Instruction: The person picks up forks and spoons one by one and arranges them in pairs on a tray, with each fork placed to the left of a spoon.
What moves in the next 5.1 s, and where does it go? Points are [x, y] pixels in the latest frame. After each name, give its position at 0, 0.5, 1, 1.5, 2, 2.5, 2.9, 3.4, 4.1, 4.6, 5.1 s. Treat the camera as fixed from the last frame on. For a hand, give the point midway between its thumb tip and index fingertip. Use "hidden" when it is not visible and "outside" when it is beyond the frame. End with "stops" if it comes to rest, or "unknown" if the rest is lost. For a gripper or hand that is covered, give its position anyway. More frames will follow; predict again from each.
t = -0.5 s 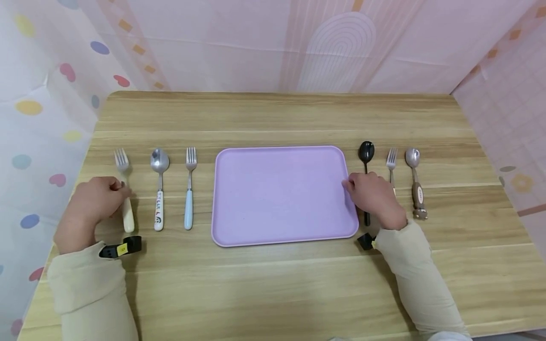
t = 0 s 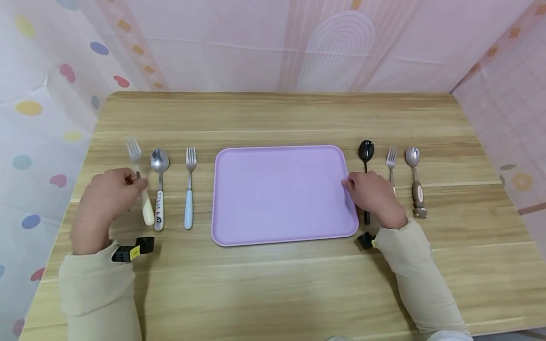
fork with cream handle: [142, 182] [185, 179] [215, 184] [226, 191] stops
left hand: [130, 185] [172, 179] [201, 188] [212, 195] [213, 197] [214, 199] [214, 199] [215, 199] [204, 192] [157, 185] [153, 197]

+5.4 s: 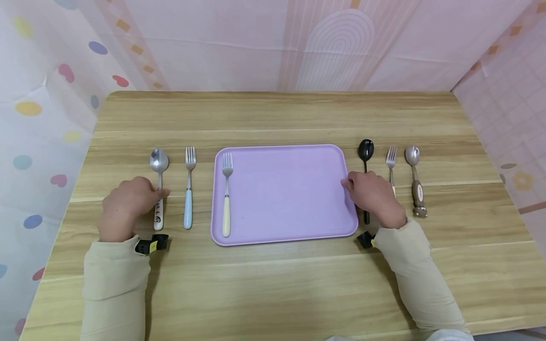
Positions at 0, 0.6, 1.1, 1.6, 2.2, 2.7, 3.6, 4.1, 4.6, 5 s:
spoon with white patterned handle: [160, 189] [161, 190] [162, 188] [163, 186] [167, 178] [187, 175] [213, 179] [229, 180] [237, 185] [238, 188]
left hand: [151, 198] [152, 197] [152, 197] [154, 195] [157, 186] [177, 182] [202, 185] [216, 187] [226, 192] [226, 195]

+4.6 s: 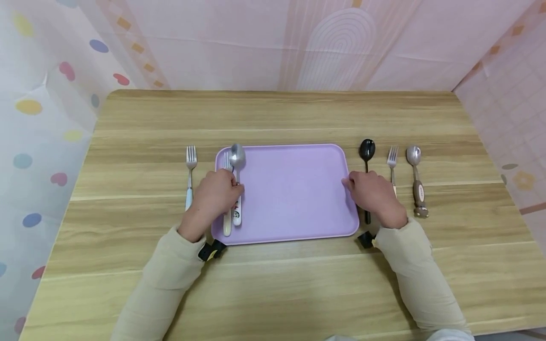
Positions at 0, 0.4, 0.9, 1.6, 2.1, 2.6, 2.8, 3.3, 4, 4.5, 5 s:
left hand: [226, 191] [227, 194] [228, 197] [230, 199] [231, 199] [230, 199] [230, 199] [230, 200] [201, 185] [182, 185] [179, 195]

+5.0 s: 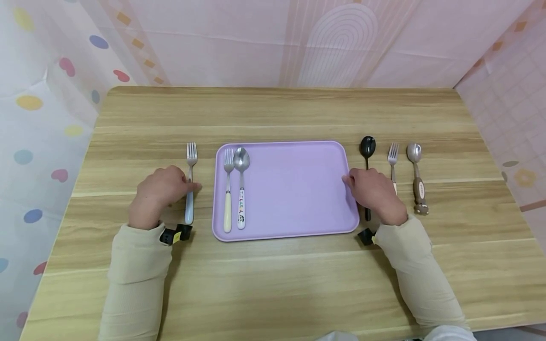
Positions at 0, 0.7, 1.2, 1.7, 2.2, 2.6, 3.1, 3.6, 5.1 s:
fork with light blue handle: [190, 184] [192, 183] [194, 178] [216, 174] [240, 180] [255, 184] [261, 190] [262, 190] [265, 188]
left hand: [180, 192] [181, 191] [181, 187] [201, 183] [225, 188] [241, 192] [248, 197] [250, 197] [253, 196]

